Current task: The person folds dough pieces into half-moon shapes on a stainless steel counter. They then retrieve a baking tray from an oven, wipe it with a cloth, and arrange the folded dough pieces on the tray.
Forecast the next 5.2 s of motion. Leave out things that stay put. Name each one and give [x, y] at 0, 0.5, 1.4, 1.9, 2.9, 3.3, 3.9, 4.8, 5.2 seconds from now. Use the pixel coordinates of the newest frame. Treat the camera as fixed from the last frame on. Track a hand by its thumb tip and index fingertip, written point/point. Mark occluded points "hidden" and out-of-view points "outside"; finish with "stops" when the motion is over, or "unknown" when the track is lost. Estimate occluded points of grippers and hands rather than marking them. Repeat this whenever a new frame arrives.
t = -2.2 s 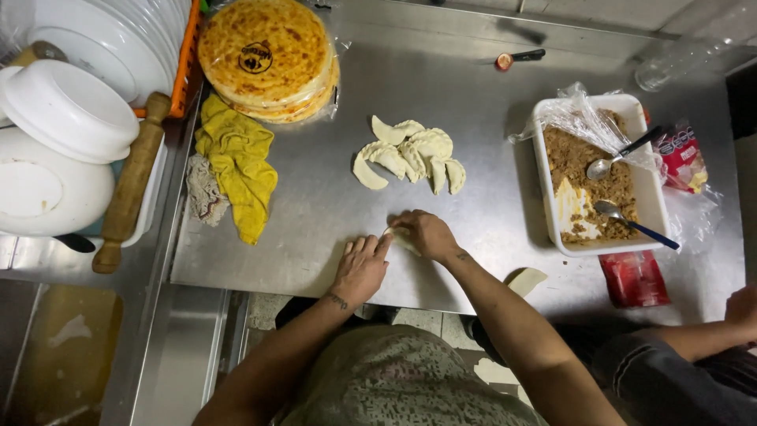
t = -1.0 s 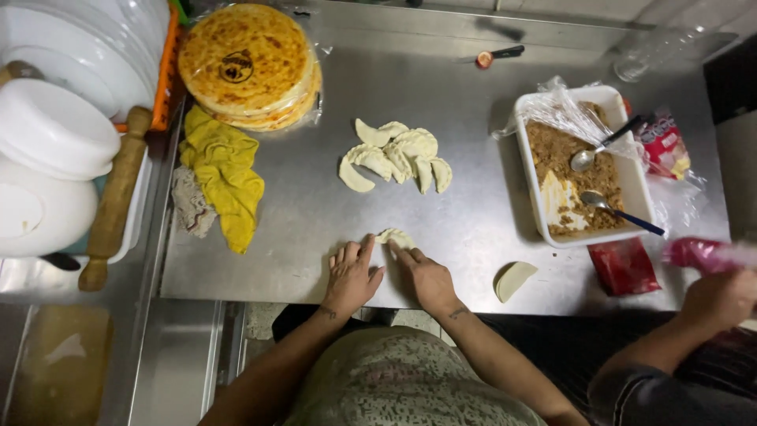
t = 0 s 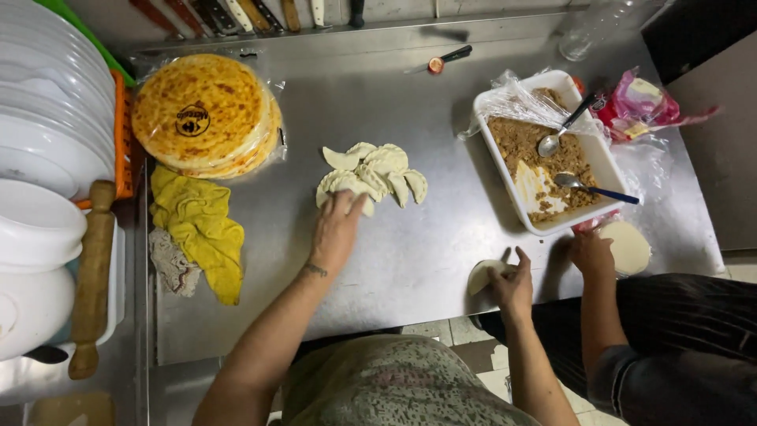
half-moon dough piece: [485, 275] [394, 258] [405, 254] [406, 254] [400, 249] [394, 248] [386, 251] [382, 252] [380, 252]
left hand: [353, 213]/[364, 198] [391, 265]/[391, 256] [405, 261]/[404, 253] [405, 250]/[404, 253] [393, 260]/[393, 246] [388, 261]/[385, 245] [378, 268]/[379, 248] [372, 280]/[371, 259] [371, 284]/[369, 260]
right hand: [489, 268]/[519, 248] [403, 264]/[401, 260] [416, 271]/[413, 259] [426, 263]/[418, 255] [423, 253]/[409, 245] [415, 245]/[400, 236] [404, 251]/[389, 243] [400, 257]/[394, 259] [395, 252]/[390, 253]

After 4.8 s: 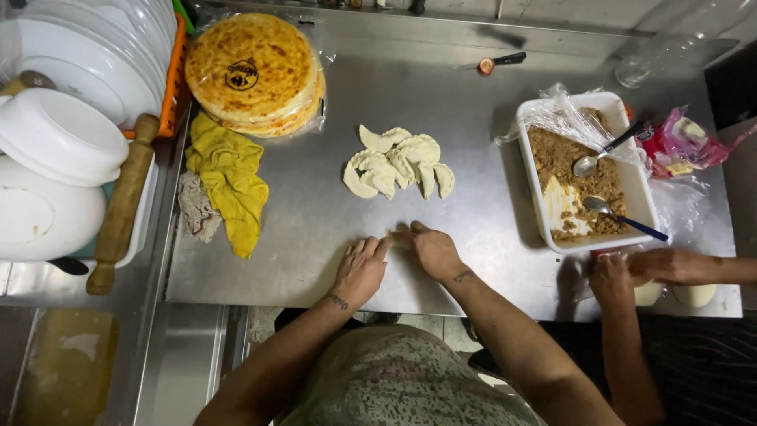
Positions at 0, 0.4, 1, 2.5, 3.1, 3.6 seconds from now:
half-moon dough piece: [400, 238] [397, 238] [395, 244] [405, 237] [412, 237] [381, 175]
left hand: [384, 263]/[387, 243] [383, 267]/[385, 244] [384, 275]/[383, 255] [397, 284]/[388, 247] [401, 238]/[415, 229] [392, 242]/[398, 216]
right hand: [417, 247]/[409, 248] [412, 242]/[406, 242] [406, 257]/[403, 260] [431, 276]/[424, 246] [435, 292]/[433, 272] [434, 291]/[426, 273]

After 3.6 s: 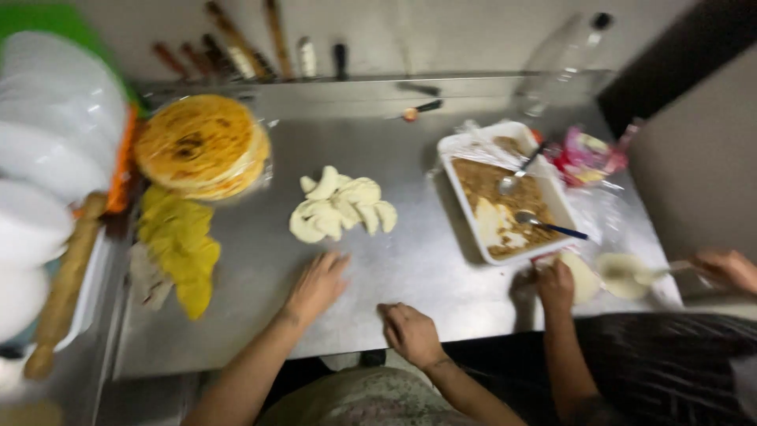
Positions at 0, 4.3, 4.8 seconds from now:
left hand: [345, 283]/[348, 258] outside outside
right hand: [388, 324]/[379, 308] outside unknown

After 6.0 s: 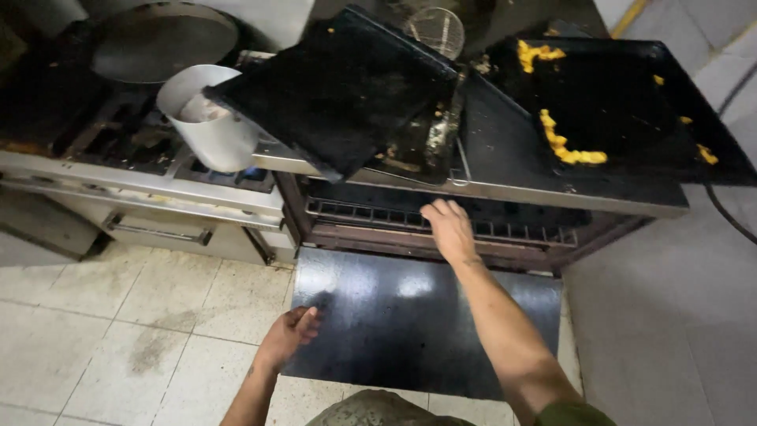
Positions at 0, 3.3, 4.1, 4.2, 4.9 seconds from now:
black baking tray with worn center: [447, 207] outside outside outside hidden
left hand: [314, 310]/[322, 318] outside outside outside unknown
right hand: [431, 223]/[422, 217] outside unknown

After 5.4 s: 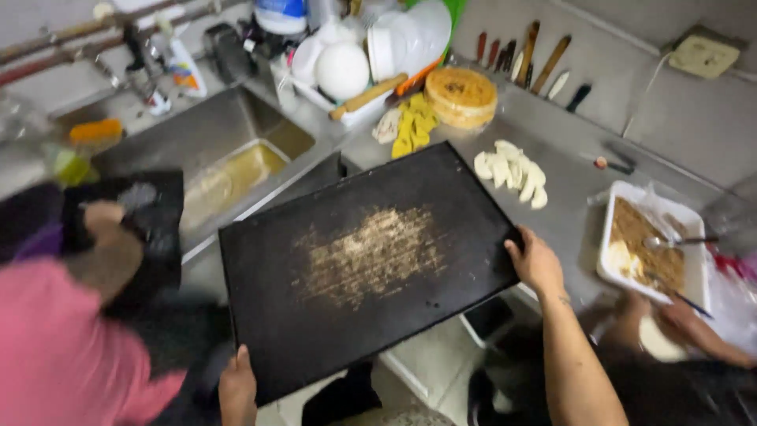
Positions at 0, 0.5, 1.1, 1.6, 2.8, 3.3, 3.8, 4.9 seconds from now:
black baking tray with worn center: [369, 263] [371, 227] [364, 194] [356, 190] [356, 186] [361, 204] [361, 186] [364, 176]
yellow cloth: [414, 123] [414, 123] [414, 123] [414, 123] [414, 123] [416, 113] [431, 90] [302, 223]
left hand: [240, 346]/[246, 361] [275, 304]/[267, 291] [261, 248]/[263, 261] [249, 227]/[251, 250] [248, 251]/[247, 263] [262, 283]/[262, 291] [257, 238]/[267, 252] [266, 222]/[258, 220]
right hand: [509, 243]/[518, 229] [478, 189]/[488, 185] [474, 179]/[463, 164] [468, 183]/[466, 168] [446, 148]/[444, 135] [415, 116]/[411, 112] [445, 72]/[447, 72] [317, 216]/[292, 216]

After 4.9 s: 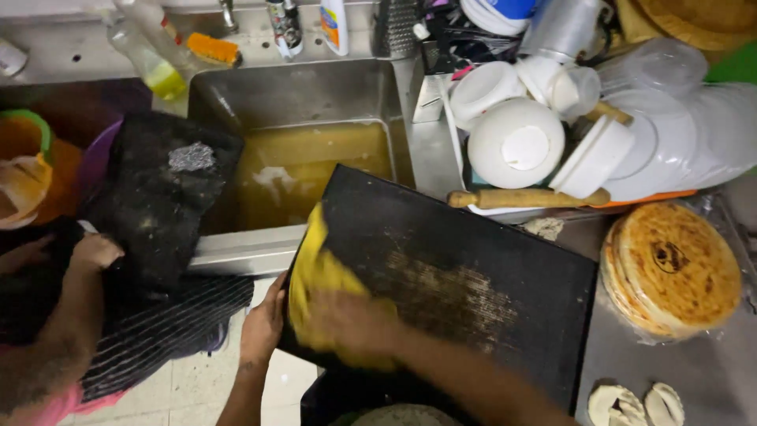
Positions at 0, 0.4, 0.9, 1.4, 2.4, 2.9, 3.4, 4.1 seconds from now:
half-moon dough piece: hidden hidden hidden hidden hidden [611, 422] [523, 400] [379, 212]
half-moon dough piece: hidden hidden hidden hidden outside [621, 425] [543, 391] [353, 197]
yellow cloth: [331, 302] [523, 326] [432, 264] [488, 381] [615, 237] stops
right hand: [336, 334]/[307, 320] [522, 340]/[531, 309] [457, 280]/[440, 257] [479, 400]/[481, 375] outside outside [534, 416]/[558, 386] [376, 212]/[390, 205]

